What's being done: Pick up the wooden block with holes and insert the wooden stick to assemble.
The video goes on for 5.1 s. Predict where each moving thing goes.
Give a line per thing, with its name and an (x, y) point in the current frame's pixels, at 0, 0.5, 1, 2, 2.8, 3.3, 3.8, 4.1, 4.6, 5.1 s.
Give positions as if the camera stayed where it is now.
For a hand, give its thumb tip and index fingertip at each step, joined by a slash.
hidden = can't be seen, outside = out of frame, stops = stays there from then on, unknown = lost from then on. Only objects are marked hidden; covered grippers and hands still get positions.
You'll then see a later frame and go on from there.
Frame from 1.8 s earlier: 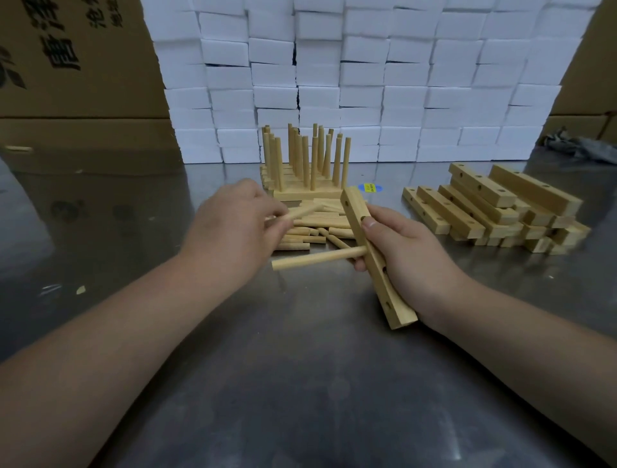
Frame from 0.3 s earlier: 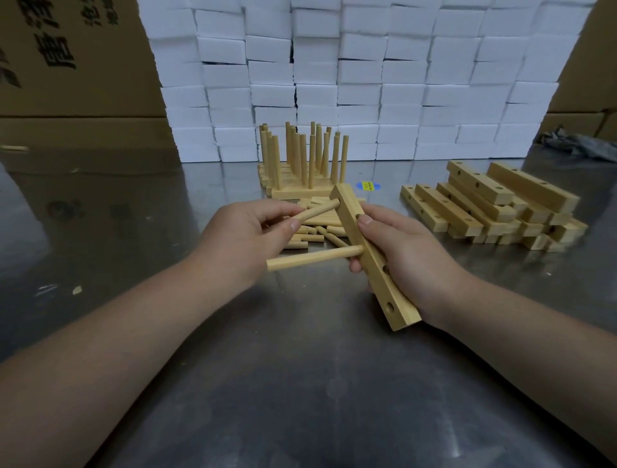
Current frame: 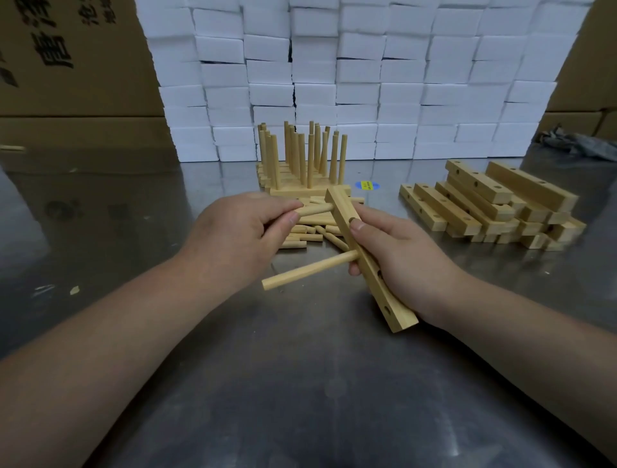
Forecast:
wooden block with holes: (369, 259) (369, 261) (386, 243) (393, 227) (390, 224) (387, 223) (395, 223) (383, 219) (364, 216) (324, 193)
wooden dowel: (303, 211) (302, 215) (330, 184) (351, 163) (337, 164) (328, 165) (350, 158) (371, 153) (393, 141) (361, 123)
wooden dowel: hidden hidden hidden (349, 258) (351, 269) (365, 276) (348, 248) (331, 200) (301, 192) (266, 172)
left hand: (294, 210)/(306, 194) (295, 206)/(309, 209) (261, 182)/(277, 183) (343, 256)/(353, 256) (356, 273)/(364, 265) (364, 267)/(354, 290) (292, 190)/(335, 229) (360, 238)/(344, 281) (332, 234)/(330, 252) (291, 212)/(289, 210)
right hand: (344, 214)/(325, 198) (342, 217)/(321, 194) (377, 201)/(362, 201) (395, 208)/(375, 202) (391, 203)/(368, 206) (389, 200)/(364, 188) (397, 199)/(376, 195) (381, 201)/(367, 199) (366, 206)/(357, 203) (350, 229)/(337, 218)

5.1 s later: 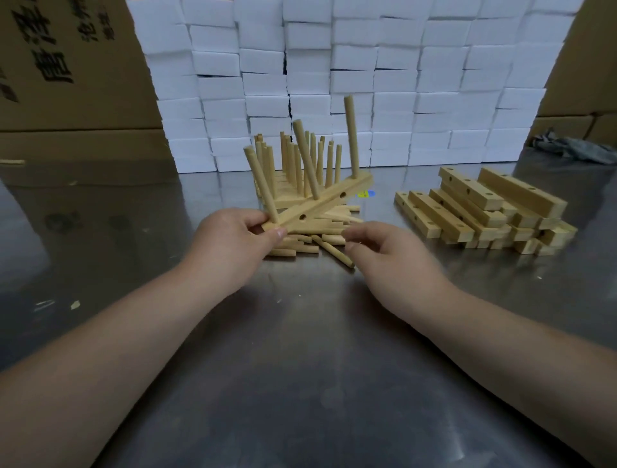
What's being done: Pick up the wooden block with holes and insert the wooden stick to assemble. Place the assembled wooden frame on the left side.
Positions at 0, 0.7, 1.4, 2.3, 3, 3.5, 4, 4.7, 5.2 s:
wooden block with holes: (319, 204) (311, 201) (298, 203) (222, 207) (226, 211) (295, 195) (311, 196) (303, 201) (300, 201)
wooden dowel: (353, 136) (345, 168) (330, 170) (249, 175) (256, 176) (326, 161) (337, 163) (333, 167) (327, 170)
wooden dowel: (262, 185) (278, 171) (271, 174) (180, 179) (183, 186) (257, 169) (270, 180) (269, 173) (269, 172)
left hand: (287, 223)/(285, 221) (281, 201)/(274, 198) (265, 202)/(260, 198) (196, 204)/(176, 210) (197, 218)/(186, 210) (267, 197)/(256, 190) (286, 207)/(276, 207) (274, 204)/(259, 206) (271, 190)/(254, 199)
right hand: (345, 238)/(333, 228) (335, 243)/(330, 255) (336, 242)/(330, 256) stops

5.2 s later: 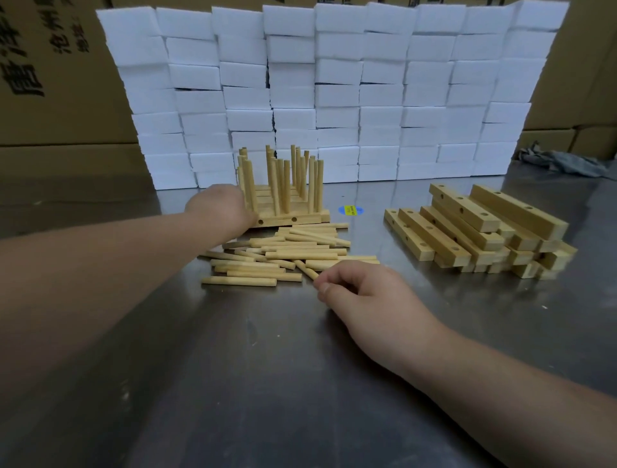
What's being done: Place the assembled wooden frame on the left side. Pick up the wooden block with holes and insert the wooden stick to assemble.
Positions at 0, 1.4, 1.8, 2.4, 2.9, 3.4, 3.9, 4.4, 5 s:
wooden block with holes: (435, 236) (435, 236) (435, 236) (435, 236) (435, 236) (435, 236) (435, 236) (435, 236) (419, 224)
left hand: (252, 209)/(234, 218) (284, 204)/(261, 225) (297, 204)/(271, 230) (297, 209)/(267, 226) (295, 206)/(268, 215) (253, 231)/(228, 214) (268, 269)/(250, 234) (278, 283)/(271, 256) (268, 276)/(271, 275)
right hand: (315, 275)/(312, 294) (312, 279)/(311, 299) (311, 281)/(309, 298) (312, 283)/(310, 299) (313, 285)/(309, 302) (336, 265)/(326, 260) (342, 275)/(344, 238) (399, 246)/(410, 225) (407, 253)/(407, 232)

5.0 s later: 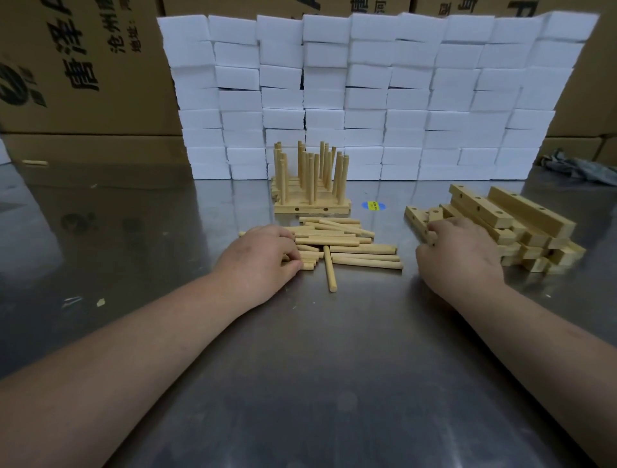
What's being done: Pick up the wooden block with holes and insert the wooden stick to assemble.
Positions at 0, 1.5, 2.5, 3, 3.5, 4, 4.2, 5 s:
wooden block with holes: (439, 218) (363, 241) (362, 277) (377, 284) (377, 289) (397, 266) (405, 261) (386, 260)
wooden dowel: hidden (311, 218) (323, 231) (329, 233) (329, 239) (349, 208) (361, 203) (342, 207)
left hand: (303, 256)/(305, 256) (303, 225)/(315, 202) (311, 239)/(321, 225) (316, 238)/(322, 227) (328, 233)/(335, 220) (299, 218)/(302, 203) (309, 258)/(304, 252) (332, 245)/(333, 243)
right hand: (426, 243)/(427, 226) (365, 235)/(356, 234) (364, 280)/(331, 242) (346, 245)/(333, 211) (350, 245)/(338, 208) (384, 224)/(368, 216) (397, 225)/(381, 219) (384, 243)/(365, 215)

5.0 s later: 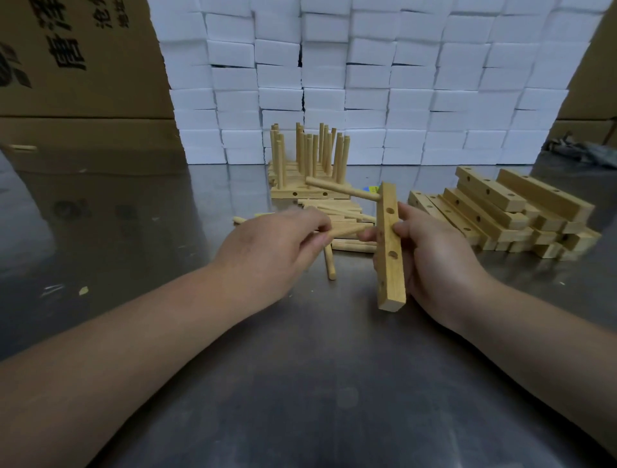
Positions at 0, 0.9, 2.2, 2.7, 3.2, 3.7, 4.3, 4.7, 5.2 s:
wooden dowel: (342, 189) (336, 185) (333, 184) (349, 176) (345, 175) (337, 180) (334, 180) stops
wooden dowel: (337, 232) (349, 239) (345, 240) (327, 224) (342, 222) (346, 235) (347, 235) stops
left hand: (331, 229)/(333, 227) (337, 241)/(355, 221) (345, 245)/(350, 236) (336, 231)/(337, 214) (338, 214)/(340, 209) (334, 229)/(352, 215) (338, 238)/(346, 221) (341, 237)/(349, 226) (346, 232)/(356, 226)
right hand: (388, 227)/(368, 198) (389, 207)/(363, 220) (385, 203)/(369, 186) (398, 202)/(379, 194) (393, 202)/(376, 193) (388, 202)/(374, 188) (388, 202)/(372, 184) (385, 203)/(373, 188) (385, 202)/(371, 178)

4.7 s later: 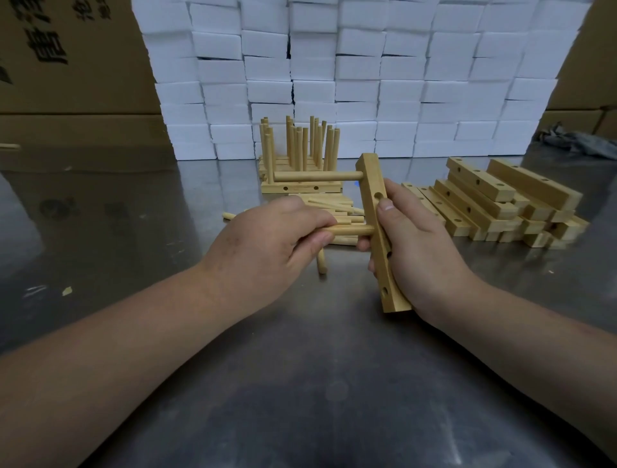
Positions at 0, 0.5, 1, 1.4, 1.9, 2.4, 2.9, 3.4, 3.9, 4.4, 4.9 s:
wooden block with holes: (381, 233) (381, 231) (377, 234) (383, 232) (402, 226) (402, 227) (396, 219) (404, 224) (396, 231) stops
wooden dowel: (318, 176) (318, 174) (316, 180) (331, 177) (369, 166) (374, 165) (377, 140) (367, 163) (352, 172) (349, 167) (343, 171)
wooden dowel: (336, 231) (339, 231) (337, 234) (334, 227) (362, 198) (365, 195) (371, 174) (357, 201) (348, 212) (347, 211) (342, 216)
wooden dowel: (321, 257) (321, 257) (321, 257) (321, 257) (311, 253) (315, 243) (348, 257) (345, 253) (336, 247) (352, 266) (354, 277)
left hand: (330, 230)/(338, 218) (334, 225)/(345, 219) (334, 225)/(346, 243) (323, 197)/(325, 171) (338, 269)/(322, 267) (312, 238)/(303, 253) (338, 263)/(336, 275) (333, 258)/(338, 268) (321, 251)/(321, 265) (336, 266)/(352, 269) (353, 278)/(362, 271)
right hand: (374, 194)/(361, 180) (374, 194)/(359, 170) (370, 199)/(358, 178) (383, 195)/(370, 181) (410, 193)/(393, 193) (411, 194)/(397, 193) (403, 188)/(373, 197) (417, 186)/(391, 198) (404, 195)/(380, 209) (401, 192)/(379, 197) (398, 194)/(376, 189)

